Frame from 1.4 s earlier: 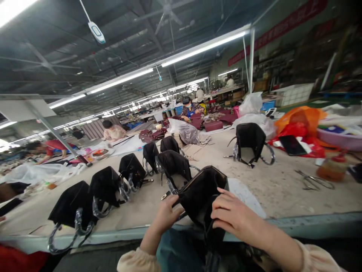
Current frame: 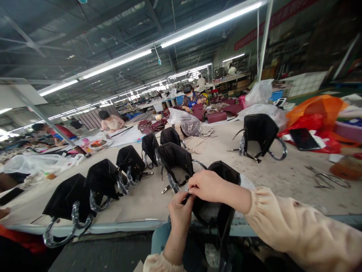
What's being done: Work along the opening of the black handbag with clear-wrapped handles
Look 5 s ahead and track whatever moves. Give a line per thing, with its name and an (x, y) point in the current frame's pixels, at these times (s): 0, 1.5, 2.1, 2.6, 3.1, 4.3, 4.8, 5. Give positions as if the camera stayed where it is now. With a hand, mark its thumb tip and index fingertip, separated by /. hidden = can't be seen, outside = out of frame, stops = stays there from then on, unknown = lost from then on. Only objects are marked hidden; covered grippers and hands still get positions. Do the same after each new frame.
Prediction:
left hand: (192, 195)/(193, 195) (194, 194)/(194, 195) (192, 193)/(191, 188) (192, 191)/(193, 189) (191, 190)/(191, 187) (193, 193)/(194, 191) stops
right hand: (192, 190)/(191, 191) (199, 189)/(192, 188) (199, 188)/(201, 188) (199, 185)/(202, 185) (201, 190)/(193, 189) (195, 191)/(198, 192) (196, 190)/(196, 191) (200, 191)/(195, 190)

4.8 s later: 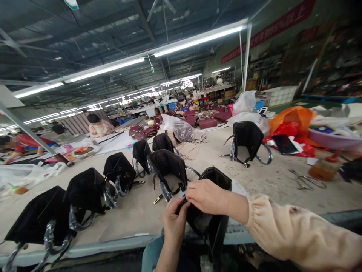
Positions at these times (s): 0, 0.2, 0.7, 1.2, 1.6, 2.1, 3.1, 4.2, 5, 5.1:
left hand: (187, 203)/(188, 201) (188, 203)/(188, 200) (188, 202)/(187, 199) (188, 203)/(188, 201) (188, 203)/(188, 198) (188, 202)/(189, 198) (186, 200)/(187, 198) (186, 198)/(188, 196) (191, 191)/(190, 193) (190, 189)/(190, 191)
right hand: (190, 199)/(191, 200) (195, 200)/(189, 199) (191, 197)/(189, 197) (191, 201)/(192, 201) (191, 201)/(193, 202) (191, 197)/(193, 198) (195, 188)/(200, 189) (194, 186)/(195, 187) stops

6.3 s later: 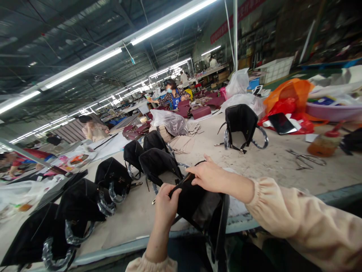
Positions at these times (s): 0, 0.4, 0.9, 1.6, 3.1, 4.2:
black handbag with clear-wrapped handles: (204, 206) (204, 206) (203, 205) (203, 198) (205, 205) (206, 203)
left hand: (179, 188)/(180, 192) (180, 189)/(182, 193) (181, 189)/(182, 194) (183, 182)/(187, 187) (191, 175)/(192, 177) (190, 173)/(192, 178)
right hand: (193, 181)/(187, 173) (193, 176)/(189, 174) (191, 176)/(192, 177) (192, 174)/(192, 176) (196, 169)/(197, 171) (199, 166)/(201, 169)

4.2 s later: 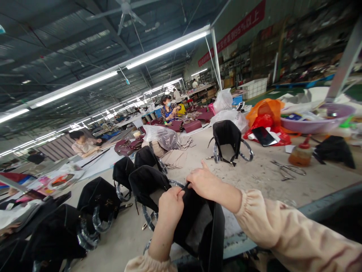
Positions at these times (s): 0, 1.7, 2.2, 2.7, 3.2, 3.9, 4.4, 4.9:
black handbag with clear-wrapped handles: (198, 225) (201, 222) (195, 226) (212, 221) (214, 232) (207, 215) (205, 215) (216, 205)
left hand: (181, 192)/(183, 197) (185, 183)/(184, 187) (180, 199)/(175, 201) (181, 213)/(181, 220) (186, 234)/(189, 245) (178, 206)/(176, 195) (180, 219)/(179, 198) (211, 190)/(208, 189)

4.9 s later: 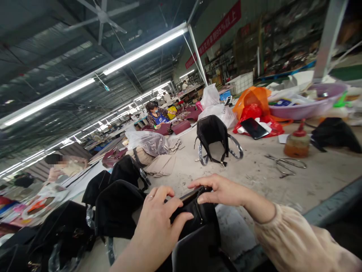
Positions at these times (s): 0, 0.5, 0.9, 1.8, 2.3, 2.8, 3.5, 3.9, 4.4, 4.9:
black handbag with clear-wrapped handles: (192, 233) (187, 233) (181, 236) (178, 241) (178, 241) (178, 241) (177, 242) (174, 242) stops
left hand: (186, 211)/(183, 208) (176, 206)/(176, 217) (175, 205)/(176, 215) (175, 204)/(176, 212) (174, 203)/(175, 212) (174, 203)/(173, 211) (176, 209)/(172, 216) (168, 209)/(164, 220) (167, 206)/(160, 216) (166, 205)/(159, 216)
right hand: (198, 203)/(187, 189) (191, 199)/(185, 195) (189, 197)/(186, 197) (188, 197)/(189, 199) (182, 203)/(178, 197) (182, 201)/(183, 201) (179, 201)/(181, 203) (179, 198)/(183, 200) (180, 198)/(185, 200) (175, 199)/(178, 199)

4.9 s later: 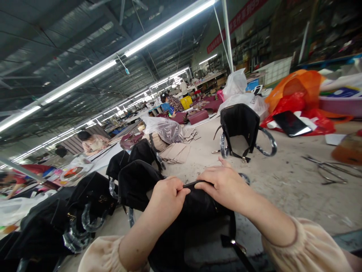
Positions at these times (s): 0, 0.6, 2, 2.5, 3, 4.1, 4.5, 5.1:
black handbag with clear-wrapped handles: (195, 227) (193, 227) (209, 226) (212, 224) (210, 221) (217, 221) (218, 228) (218, 232)
left hand: (187, 189)/(180, 198) (179, 191)/(175, 200) (184, 189)/(181, 198) (186, 182)/(181, 192) (185, 182)/(181, 192) (185, 185)/(182, 194) (185, 188)/(182, 196) (185, 200)/(182, 178)
right hand: (197, 185)/(200, 185) (198, 183)/(204, 187) (203, 181)/(209, 186) (207, 180)/(212, 185) (197, 179)/(201, 185) (198, 179)/(200, 185) (195, 181)/(197, 186) (199, 184)/(198, 187)

